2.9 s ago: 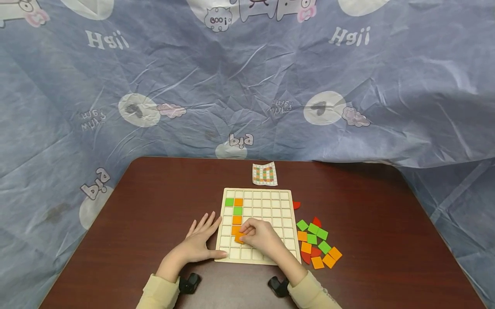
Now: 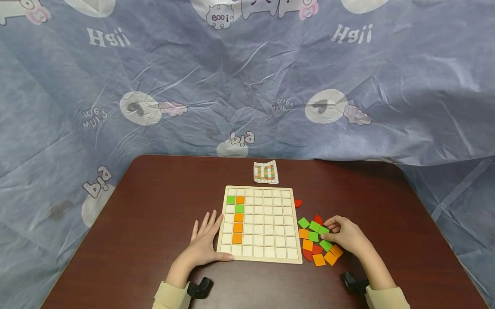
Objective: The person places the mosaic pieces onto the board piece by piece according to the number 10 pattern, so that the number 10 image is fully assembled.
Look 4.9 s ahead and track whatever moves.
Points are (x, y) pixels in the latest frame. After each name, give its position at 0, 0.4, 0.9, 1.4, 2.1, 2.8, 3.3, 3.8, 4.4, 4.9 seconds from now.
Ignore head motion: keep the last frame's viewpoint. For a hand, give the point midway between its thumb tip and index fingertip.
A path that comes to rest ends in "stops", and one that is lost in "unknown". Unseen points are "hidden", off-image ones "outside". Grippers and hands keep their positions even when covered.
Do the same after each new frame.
green square tile: (323, 231) (324, 231) (324, 231) (324, 230) (275, 217) (228, 233) (226, 237) stops
right hand: (329, 233) (328, 231) (328, 233) (327, 234) (280, 219) (233, 233) (232, 237) (236, 233) (279, 213) (305, 220)

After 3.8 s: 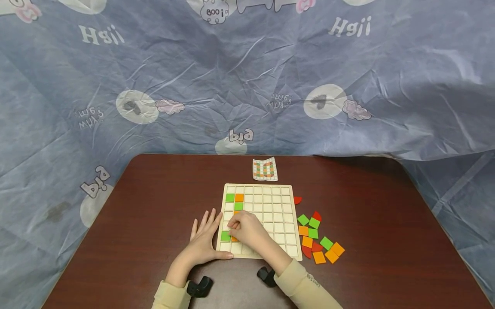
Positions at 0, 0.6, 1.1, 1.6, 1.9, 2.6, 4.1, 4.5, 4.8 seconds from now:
green square tile: (303, 220) hidden hidden (302, 221) (305, 221) (282, 215) (247, 240) stops
right hand: (235, 231) (279, 211) (305, 217) (308, 223) (309, 224) (287, 217) (253, 240) stops

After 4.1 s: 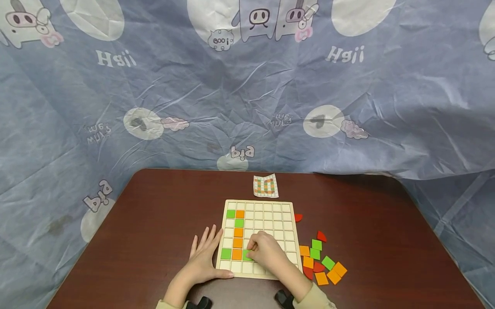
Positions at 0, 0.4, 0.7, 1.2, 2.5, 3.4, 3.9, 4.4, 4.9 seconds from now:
red quarter-circle tile: (298, 217) (298, 217) (298, 217) (298, 217) (298, 217) (303, 219) (284, 209) (264, 212) (258, 216)
right hand: (253, 256) (252, 255) (255, 253) (277, 232) (301, 217) (309, 221) (287, 208) (269, 211) (262, 213)

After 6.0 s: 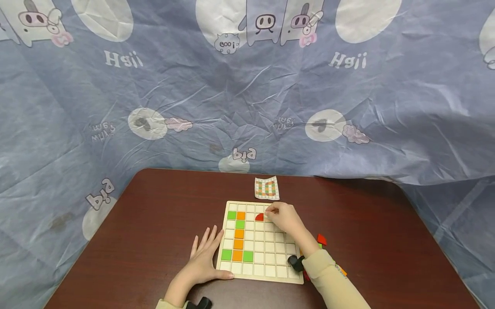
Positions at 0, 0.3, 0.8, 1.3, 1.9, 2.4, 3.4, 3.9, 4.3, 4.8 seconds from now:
green square tile: (317, 248) (317, 248) (317, 248) (317, 248) (318, 249) (318, 251) (274, 222) (262, 223) stops
right hand: (271, 214) (290, 210) (317, 222) (322, 245) (323, 251) (324, 251) (281, 220) (267, 222) (265, 224) (268, 222)

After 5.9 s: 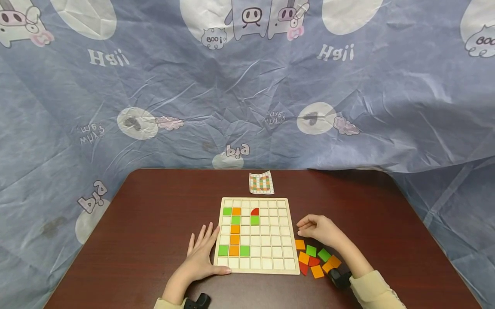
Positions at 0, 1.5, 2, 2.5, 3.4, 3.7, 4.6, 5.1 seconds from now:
orange square tile: (300, 245) (302, 241) (290, 227) (265, 222) (256, 229) stops
right hand: (303, 232) (306, 245) (294, 229) (271, 221) (261, 228) (262, 229) (290, 221) (310, 242)

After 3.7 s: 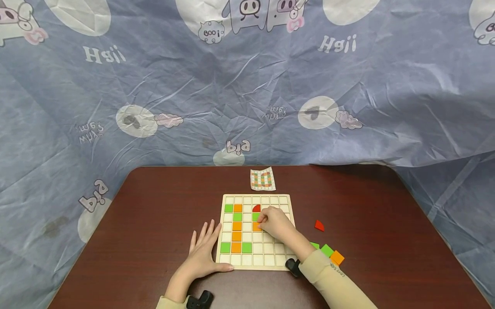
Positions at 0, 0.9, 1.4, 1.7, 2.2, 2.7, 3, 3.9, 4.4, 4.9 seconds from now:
green square tile: (316, 245) (316, 245) (316, 245) (316, 245) (315, 247) (315, 248) (311, 240) (261, 229) (257, 237) (257, 238)
right hand: (264, 226) (292, 218) (312, 238) (314, 247) (315, 250) (317, 251) (312, 242) (267, 229) (262, 235) (263, 236)

